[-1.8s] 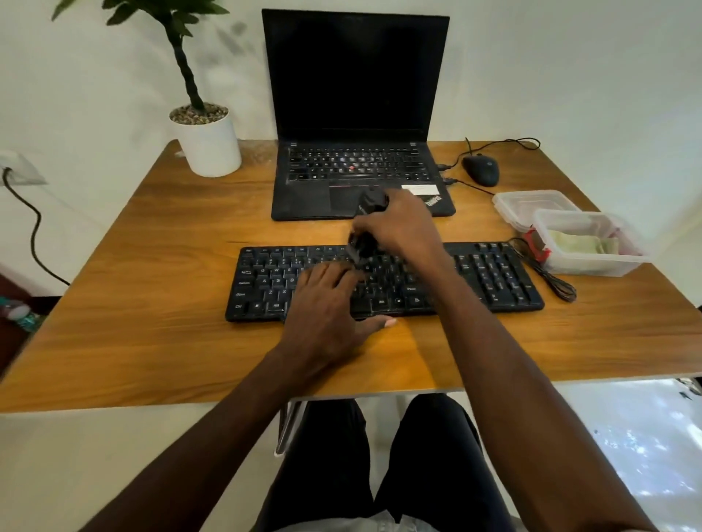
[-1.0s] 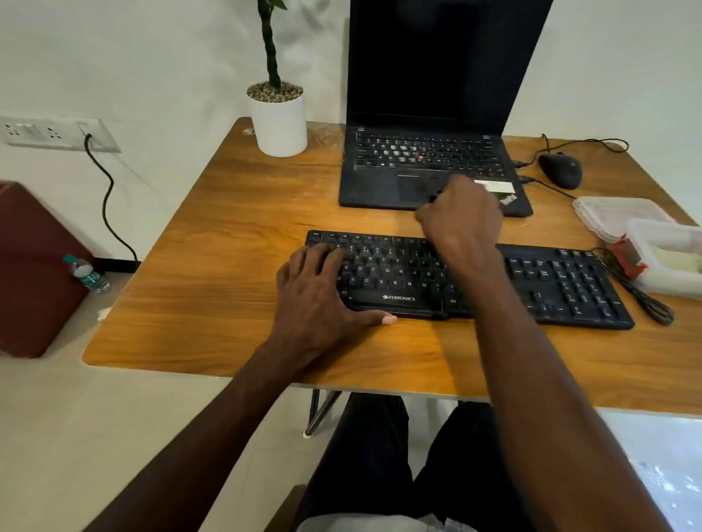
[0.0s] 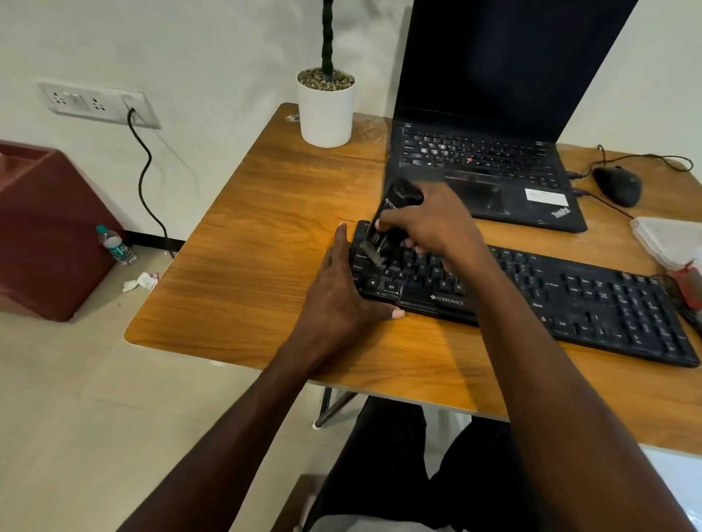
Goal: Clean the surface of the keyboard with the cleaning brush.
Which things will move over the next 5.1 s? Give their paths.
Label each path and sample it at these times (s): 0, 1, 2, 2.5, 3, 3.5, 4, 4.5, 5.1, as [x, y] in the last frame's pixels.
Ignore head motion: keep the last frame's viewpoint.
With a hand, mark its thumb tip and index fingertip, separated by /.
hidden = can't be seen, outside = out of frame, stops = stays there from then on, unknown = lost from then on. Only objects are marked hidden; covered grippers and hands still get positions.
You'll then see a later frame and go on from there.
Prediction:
black cleaning brush: [389, 223] [442, 257] [473, 275] [487, 249] [447, 243] [434, 259] [426, 260] [409, 249] [390, 259]
left hand: [406, 313]/[341, 221] [405, 311]/[338, 224] [406, 309]/[361, 243] [414, 312]/[362, 245] [413, 312]/[363, 246] [410, 313]/[361, 246] [396, 309]/[359, 248] [389, 302]/[361, 250] [382, 302]/[341, 242]
right hand: [381, 215]/[394, 209] [423, 249]/[438, 240] [458, 265]/[476, 254] [463, 245]/[484, 235] [424, 241]/[446, 228] [417, 246]/[444, 223] [406, 252]/[430, 234] [389, 240]/[416, 220] [373, 244]/[395, 227]

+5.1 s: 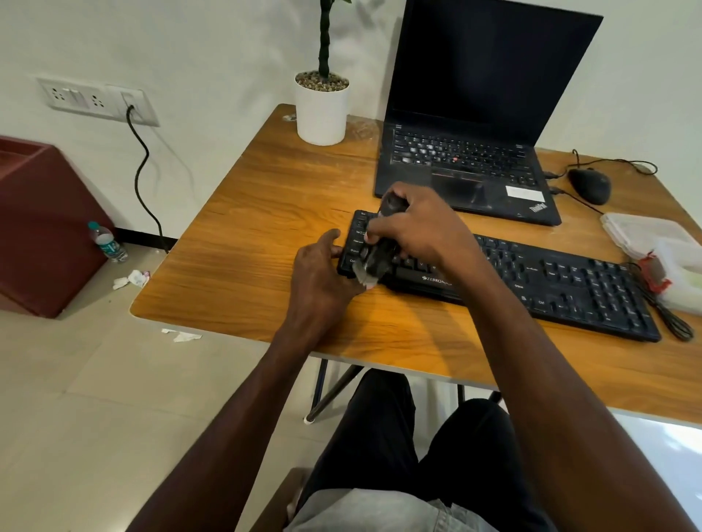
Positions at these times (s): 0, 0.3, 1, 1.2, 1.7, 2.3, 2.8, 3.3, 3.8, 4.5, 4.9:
black cleaning brush: [382, 239] [365, 240] [366, 221] [436, 200] [505, 247] [647, 283] [654, 294] [668, 299] [686, 305] [654, 249] [652, 231]
left hand: [373, 283]/[336, 228] [370, 283]/[329, 227] [368, 279]/[302, 217] [367, 278]/[324, 220] [459, 282]/[451, 254] [480, 281]/[494, 267] [525, 295]/[528, 283] [552, 305]/[550, 292] [564, 311]/[551, 289] [597, 293]/[574, 281] [590, 296]/[568, 282]
right hand: [366, 225]/[386, 211] [352, 224]/[371, 210] [352, 217]/[369, 202] [419, 197]/[439, 180] [491, 242]/[514, 230] [630, 271]/[661, 263] [638, 286]/[669, 270] [659, 294]/[684, 275] [672, 298]/outside [642, 246]/[665, 228] [639, 227]/[660, 197]

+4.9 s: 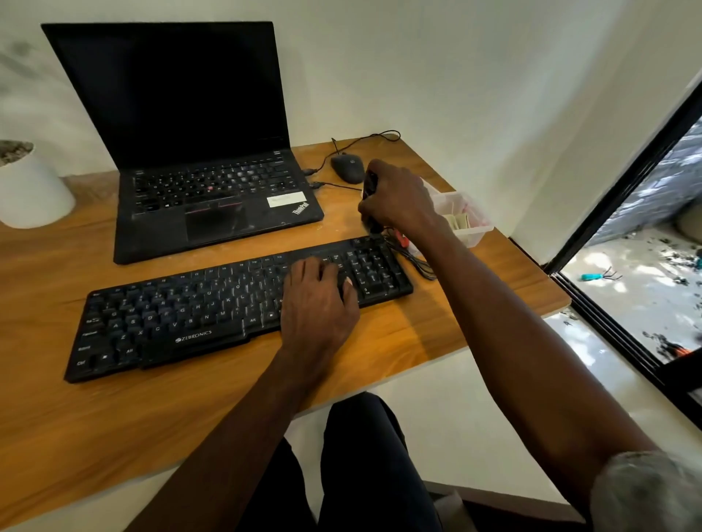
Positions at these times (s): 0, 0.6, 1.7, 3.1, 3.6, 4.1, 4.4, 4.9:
black cleaning brush: [371, 203] [373, 200] [400, 236] [398, 238] [398, 274] [446, 238] [435, 172] [402, 171]
left hand: [345, 281]/[331, 274] [345, 281]/[330, 273] [344, 277]/[332, 272] [318, 287]/[323, 260] [327, 290]/[327, 269] [329, 290]/[331, 268] [387, 275]/[389, 265] [387, 271]/[387, 259]
right hand: [358, 205]/[364, 172] [362, 207]/[369, 175] [383, 237]/[394, 216] [382, 234]/[396, 215] [387, 267]/[400, 244] [438, 230]/[454, 212] [440, 175]/[437, 166] [413, 170]/[406, 163]

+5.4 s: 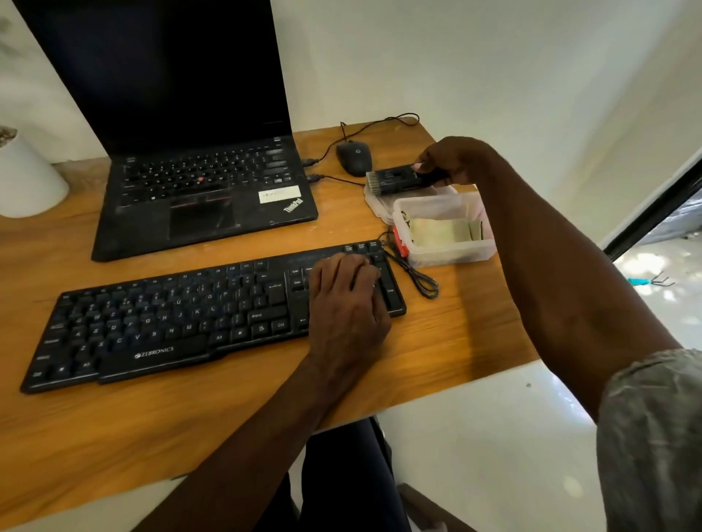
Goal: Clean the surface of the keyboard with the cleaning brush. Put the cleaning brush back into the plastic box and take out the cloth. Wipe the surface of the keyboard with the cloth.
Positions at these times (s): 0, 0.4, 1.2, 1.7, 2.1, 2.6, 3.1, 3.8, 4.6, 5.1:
pale yellow cloth: [443, 231] [443, 231] [443, 231] [443, 231] [431, 232] [446, 185] [247, 259] [81, 328] outside outside
left hand: [372, 284]/[370, 272] [374, 286]/[372, 273] [379, 275]/[381, 262] [406, 226]/[394, 210] [406, 226]/[395, 217] [394, 219]/[386, 205] [265, 231]/[271, 221] [86, 235]/[163, 258] [50, 300]/[56, 306] [52, 305]/[59, 306]
right hand: [415, 170]/[413, 172] [424, 172]/[415, 168] [438, 214]/[429, 210] [446, 227]/[432, 210] [442, 229]/[432, 220] [448, 189]/[453, 178] [311, 232]/[320, 218] [170, 283]/[189, 270] [119, 292]/[126, 278] [85, 298]/[94, 292]

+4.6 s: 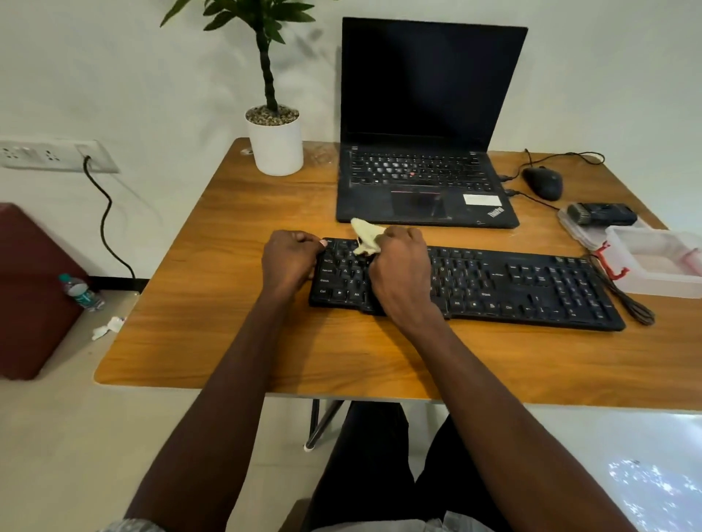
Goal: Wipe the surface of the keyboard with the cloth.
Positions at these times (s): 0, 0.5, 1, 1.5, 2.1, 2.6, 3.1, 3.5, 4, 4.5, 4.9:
pale yellow cloth: [369, 236] [357, 231] [342, 234] [338, 242] [406, 239] [424, 245] [381, 241] [368, 233] [333, 252] [358, 251] [336, 253]
right hand: [383, 247]/[380, 238] [361, 245]/[358, 242] [341, 258]/[332, 251] [358, 266]/[338, 246] [424, 260]/[424, 245] [435, 274]/[438, 253] [401, 257]/[395, 238] [381, 238]/[374, 218] [359, 251]/[332, 245] [375, 249]/[364, 240] [353, 259]/[341, 245]

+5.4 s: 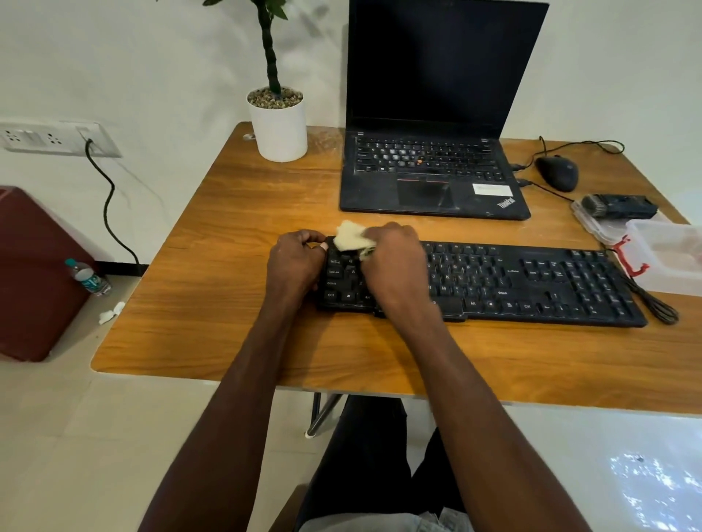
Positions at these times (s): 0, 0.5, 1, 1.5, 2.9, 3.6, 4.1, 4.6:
pale yellow cloth: [353, 238] [356, 236] [353, 242] [335, 236] [334, 303] [407, 269] [381, 274] [383, 267]
right hand: [375, 243]/[373, 226] [379, 244]/[373, 230] [380, 250]/[369, 229] [363, 240]/[346, 221] [358, 300]/[333, 296] [424, 287]/[423, 261] [397, 295]/[398, 267] [406, 285]/[401, 258]

